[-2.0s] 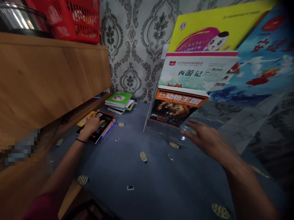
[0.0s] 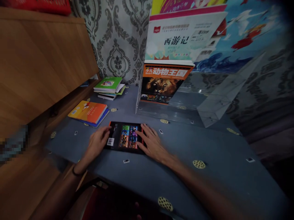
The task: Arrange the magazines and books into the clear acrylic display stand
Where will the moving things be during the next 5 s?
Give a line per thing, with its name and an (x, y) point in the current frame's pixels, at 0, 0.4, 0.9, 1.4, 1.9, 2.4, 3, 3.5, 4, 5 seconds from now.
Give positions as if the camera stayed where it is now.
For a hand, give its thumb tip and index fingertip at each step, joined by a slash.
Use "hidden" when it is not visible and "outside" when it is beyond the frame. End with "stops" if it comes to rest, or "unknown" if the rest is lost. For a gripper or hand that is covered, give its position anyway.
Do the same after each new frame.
left hand: (111, 133)/(113, 130) (113, 126)/(118, 121) (117, 156)/(118, 145) (116, 157)/(115, 151) (114, 156)/(115, 150) (110, 150)/(112, 143) (110, 150)/(113, 143) (111, 149)/(113, 141) (111, 137)/(113, 133) (117, 125)/(120, 119)
right hand: (137, 142)/(135, 131) (136, 145)/(136, 133) (130, 144)/(127, 138) (103, 152)/(100, 145) (104, 148)/(101, 140) (103, 147)/(102, 138) (106, 141)/(105, 134) (110, 130)/(110, 124) (111, 129)/(111, 123) (117, 133)/(120, 122)

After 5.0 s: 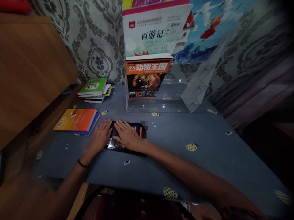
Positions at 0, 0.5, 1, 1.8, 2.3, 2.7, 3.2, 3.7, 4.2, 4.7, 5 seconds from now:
left hand: (111, 128)/(113, 122) (111, 128)/(112, 122) (111, 128)/(113, 122) (138, 162)/(146, 156) (145, 148)/(148, 139) (148, 136)/(148, 128) (139, 146)/(141, 132) (119, 145)/(118, 130) (121, 154)/(123, 137) (120, 150)/(123, 143) (122, 147)/(121, 145)
right hand: (112, 137)/(114, 124) (122, 138)/(123, 125) (142, 134)/(136, 125) (146, 128)/(138, 122) (149, 123)/(141, 119) (151, 122)/(143, 118) (144, 134)/(138, 129) (142, 139)/(136, 132) (133, 160)/(126, 147) (135, 154)/(126, 145) (136, 148)/(129, 142)

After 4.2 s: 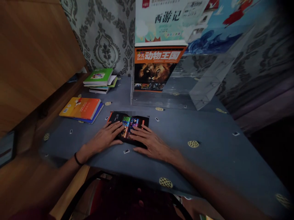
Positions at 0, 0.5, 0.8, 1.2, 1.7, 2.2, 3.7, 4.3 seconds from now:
black and red book with landmark photos (名胜典故): (127, 128) (127, 127) (129, 126) (137, 125) (131, 131) (131, 133) (132, 135) (132, 135)
left hand: (122, 143)/(125, 127) (121, 139)/(124, 133) (123, 136)/(123, 135) (123, 124)/(118, 132) (119, 121)/(120, 126) (116, 125)/(118, 123) (116, 123)/(122, 119) (119, 121)/(125, 117)
right hand: (133, 150)/(127, 137) (135, 144)/(127, 135) (137, 138)/(131, 132) (145, 132)/(144, 127) (146, 117)/(141, 117) (140, 121)/(139, 119) (115, 127)/(117, 115) (127, 123)/(126, 114)

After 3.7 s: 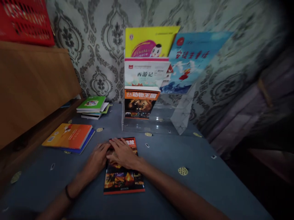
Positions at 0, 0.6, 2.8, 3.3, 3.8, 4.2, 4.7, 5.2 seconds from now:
right hand: (106, 156)/(108, 142) (118, 151)/(118, 141) (129, 143)/(128, 140) (133, 147)/(132, 140) (140, 142)/(134, 134) (139, 142)/(134, 134) (138, 143)/(133, 135) (136, 144)/(131, 139)

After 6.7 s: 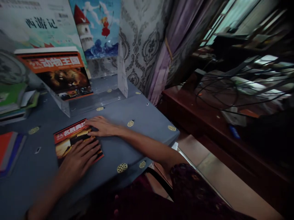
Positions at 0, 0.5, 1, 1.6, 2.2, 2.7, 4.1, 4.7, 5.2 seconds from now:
black and red book with landmark photos (名胜典故): (78, 145) (78, 145) (78, 145) (78, 145) (78, 145) (78, 145) (67, 124) (69, 130) (65, 122)
left hand: (94, 159)/(100, 148) (93, 170)/(103, 159) (96, 170)/(103, 156) (47, 200)/(58, 184) (50, 199)/(59, 183) (59, 171)/(58, 156) (50, 137)/(56, 129) (40, 135)/(45, 127) (39, 129)/(45, 131)
right hand: (84, 135)/(81, 126) (84, 140)/(83, 130) (84, 141)/(80, 129) (61, 196)/(52, 176) (77, 210)/(65, 179) (94, 157)/(87, 142) (84, 125)/(78, 121) (91, 127)/(82, 121) (88, 120)/(78, 112)

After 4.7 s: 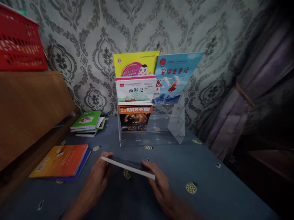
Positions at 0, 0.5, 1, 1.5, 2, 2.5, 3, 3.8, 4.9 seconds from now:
black and red book with landmark photos (名胜典故): (128, 167) (131, 159) (136, 115) (137, 114) (140, 115) (140, 116) (145, 116) (145, 118) (155, 108)
left hand: (110, 162)/(114, 155) (115, 159)/(116, 161) (119, 120)/(120, 118) (120, 118)/(123, 117) (122, 119)/(125, 118) (123, 120)/(125, 120) (121, 121)/(125, 119) (120, 122)/(125, 118) (119, 121)/(121, 117)
right hand: (149, 175)/(141, 163) (150, 167)/(143, 154) (156, 116)/(150, 109) (154, 116)/(150, 112) (155, 116)/(151, 114) (155, 117)/(152, 115) (153, 118)/(153, 115) (150, 121)/(153, 116) (164, 111)/(166, 110)

